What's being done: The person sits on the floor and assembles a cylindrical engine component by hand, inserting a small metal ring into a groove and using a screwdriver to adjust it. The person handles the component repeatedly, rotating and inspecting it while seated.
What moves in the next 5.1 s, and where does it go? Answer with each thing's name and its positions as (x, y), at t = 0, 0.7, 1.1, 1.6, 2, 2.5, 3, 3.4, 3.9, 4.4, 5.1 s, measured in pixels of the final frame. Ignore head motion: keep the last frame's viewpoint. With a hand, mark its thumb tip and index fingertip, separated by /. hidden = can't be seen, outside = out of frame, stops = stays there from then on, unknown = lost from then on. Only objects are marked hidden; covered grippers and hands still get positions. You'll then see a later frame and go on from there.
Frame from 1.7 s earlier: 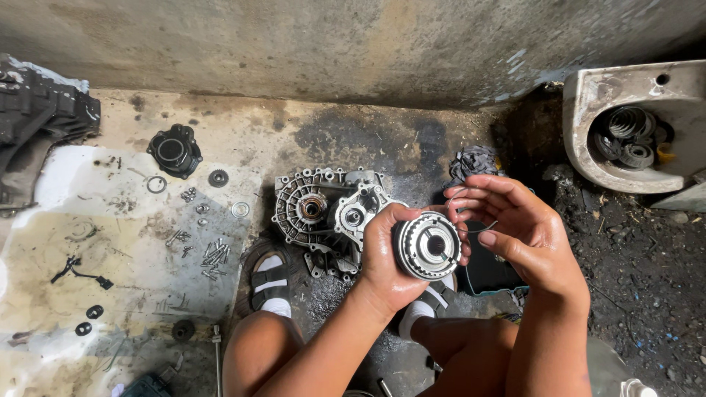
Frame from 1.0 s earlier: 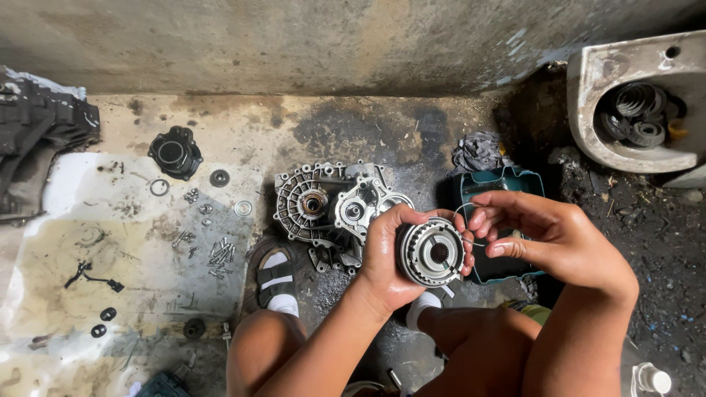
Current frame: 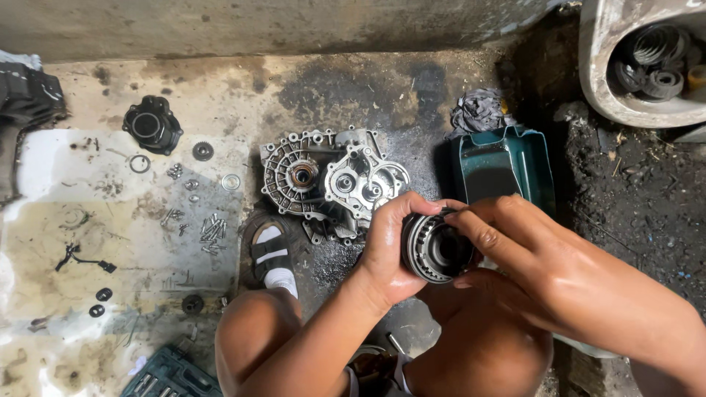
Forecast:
cylindrical metal gear and synchronizer hub: (438, 247) (438, 248) (434, 243) (435, 242) (437, 244) (435, 244) (436, 246) (436, 246) (436, 248) (436, 253) (448, 279)
left hand: (427, 204)/(463, 208) (426, 203)/(461, 205) (423, 199)/(456, 203) (422, 199)/(462, 207) (423, 202)/(464, 212) (423, 203)/(464, 213) (423, 204)/(463, 214) (423, 204)/(464, 216) (420, 206)/(464, 222) (422, 213)/(463, 228) (438, 237)/(477, 253)
right hand: (475, 296)/(449, 216) (479, 293)/(449, 223) (481, 291)/(449, 226) (482, 288)/(449, 243) (486, 299)/(463, 266) (486, 303)/(459, 267) (489, 319)/(443, 264) (480, 323)/(441, 267) (469, 317)/(436, 271) (473, 318)/(436, 272) (514, 368)/(462, 298)

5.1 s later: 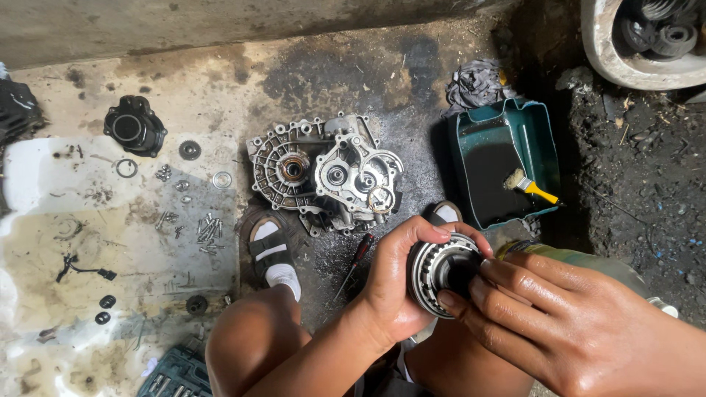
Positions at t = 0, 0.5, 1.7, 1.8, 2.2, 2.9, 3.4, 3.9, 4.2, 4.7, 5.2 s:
cylindrical metal gear and synchronizer hub: (447, 275) (453, 284) (456, 290) (456, 296) (456, 295) (448, 293) (444, 300) (441, 300) (444, 290) (449, 285) (445, 280)
left hand: (434, 231)/(477, 245) (442, 241)/(483, 260) (454, 244)/(477, 255) (453, 251)/(475, 261) (451, 252)/(480, 260) (438, 256)/(480, 274) (433, 258)/(482, 276) (421, 257)/(447, 259) (429, 250)/(457, 253) (436, 246)/(470, 251) (438, 238)/(472, 241)
right hand: (520, 366)/(461, 295) (535, 363)/(481, 313) (495, 336)/(462, 314) (508, 333)/(456, 322) (521, 331)/(469, 323) (510, 311)/(505, 282) (484, 326)/(502, 265) (441, 337)/(453, 254) (445, 326)/(453, 233) (464, 302)/(469, 244) (487, 273)/(496, 258)

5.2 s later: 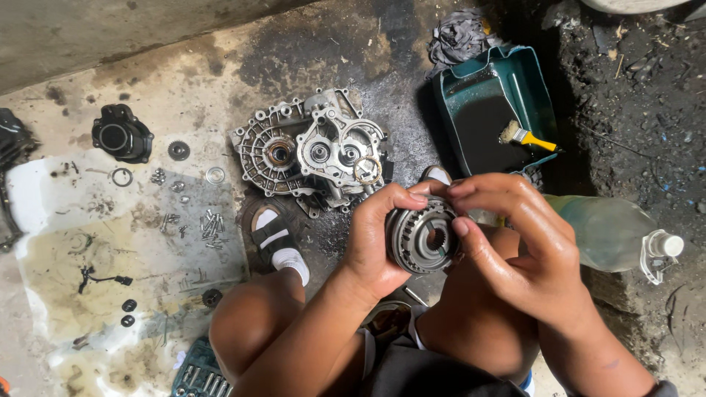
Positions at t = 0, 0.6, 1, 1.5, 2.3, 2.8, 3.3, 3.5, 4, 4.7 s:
cylindrical metal gear and synchronizer hub: (424, 235) (406, 205) (395, 206) (398, 194) (316, 224) (317, 223) (347, 202) (362, 205) (361, 213) (370, 210)
flathead screwdriver with red and black handle: hidden hidden hidden hidden (351, 259) (347, 266) (532, 163) (692, 106) (449, 156) (588, 145)
left hand: (413, 195)/(449, 193) (375, 176)/(423, 170) (367, 171)/(417, 169) (377, 178)/(393, 180) (292, 208)/(311, 201) (297, 210)/(311, 205) (331, 193)/(345, 190) (353, 188)/(365, 193) (355, 203)/(362, 195) (366, 197)/(372, 191)
right hand: (463, 222)/(468, 205) (438, 217)/(418, 221) (426, 210)/(404, 203) (420, 206)/(405, 198) (348, 237)/(353, 245) (330, 224)/(332, 226) (523, 181)/(526, 179) (682, 92)/(639, 122) (432, 192)/(414, 172) (577, 146)/(567, 150)

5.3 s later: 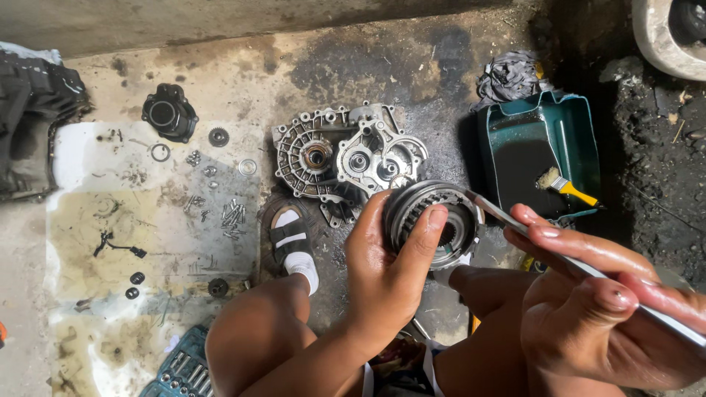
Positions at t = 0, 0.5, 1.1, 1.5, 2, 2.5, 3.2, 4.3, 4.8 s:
flathead screwdriver with red and black handle: (623, 294) (602, 270) (602, 274) (596, 241) (593, 242) (591, 264) (606, 324) (593, 328) (567, 325)
left hand: (436, 215)/(434, 211) (440, 219)/(434, 210) (438, 213)/(436, 211) (443, 215)/(438, 214) (443, 214)/(442, 215) (443, 210)/(441, 212) (438, 204)/(440, 214) (441, 198)/(454, 212) (441, 197)/(451, 207)
right hand: (616, 277)/(628, 267) (612, 279)/(635, 261) (606, 282)/(632, 266) (612, 271)/(635, 258) (606, 275)/(630, 265) (599, 281)/(627, 273) (582, 282)/(612, 277) (564, 298)/(594, 292) (548, 296)/(573, 288)

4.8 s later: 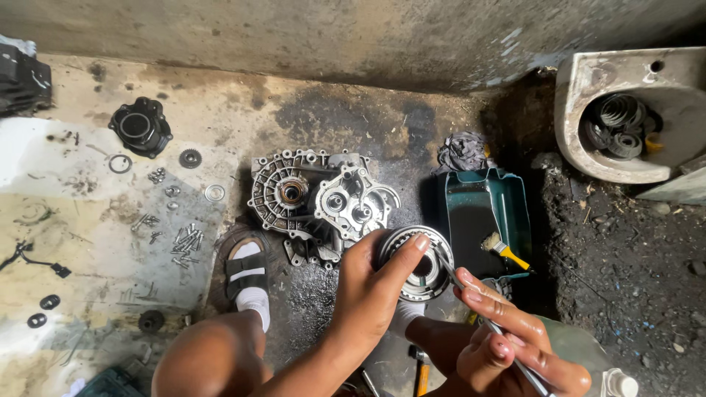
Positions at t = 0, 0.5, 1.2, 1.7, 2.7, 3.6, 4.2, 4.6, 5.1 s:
cylindrical metal gear and synchronizer hub: (416, 264) (411, 266) (400, 278) (404, 312) (404, 279) (403, 273) (398, 265) (411, 275) (415, 276)
flathead screwdriver with red and black handle: (518, 362) (514, 363) (603, 343) (582, 307) (514, 378) (551, 377) (559, 341) (572, 339) (563, 344)
left hand: (420, 243)/(425, 253) (418, 247)/(416, 256) (405, 260)/(411, 259) (411, 318)/(413, 278) (420, 276)/(407, 261) (424, 272)/(404, 254) (413, 257)/(407, 250) (427, 277)/(409, 254) (437, 285)/(420, 258)
right hand: (504, 335)/(522, 329) (524, 354)/(537, 346) (590, 329)/(582, 327) (583, 296)/(565, 300) (529, 363)/(480, 335) (514, 322)/(481, 291) (525, 310)/(533, 304) (592, 347)/(561, 336) (562, 341)/(541, 336)

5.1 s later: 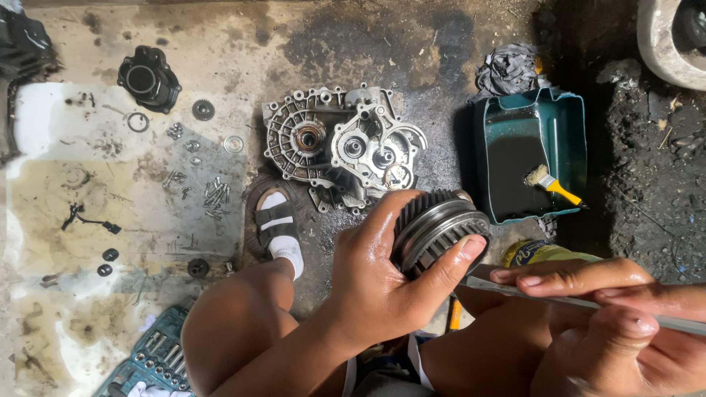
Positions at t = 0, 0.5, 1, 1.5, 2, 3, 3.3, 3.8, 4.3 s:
cylindrical metal gear and synchronizer hub: (441, 235) (445, 238) (428, 214) (425, 209) (428, 217) (423, 252) (418, 239) (406, 201) (403, 190)
flathead screwdriver with red and black handle: (634, 316) (632, 334) (579, 357) (576, 344) (668, 310) (461, 202) (459, 193) (461, 184) (575, 163)
left hand: (469, 245)/(448, 213) (480, 250)/(445, 208) (455, 203)/(435, 205) (446, 192)/(427, 205) (450, 206)/(433, 204) (398, 163)/(420, 207) (384, 153)/(414, 195) (409, 188)/(412, 180) (415, 181)/(410, 161)
right hand: (635, 317)/(602, 302) (595, 319)/(589, 307) (536, 331)/(531, 304) (549, 315)/(567, 296) (637, 292)/(620, 272) (459, 228)/(433, 215) (446, 225)/(427, 217) (439, 210)/(432, 192) (556, 174)/(531, 170)

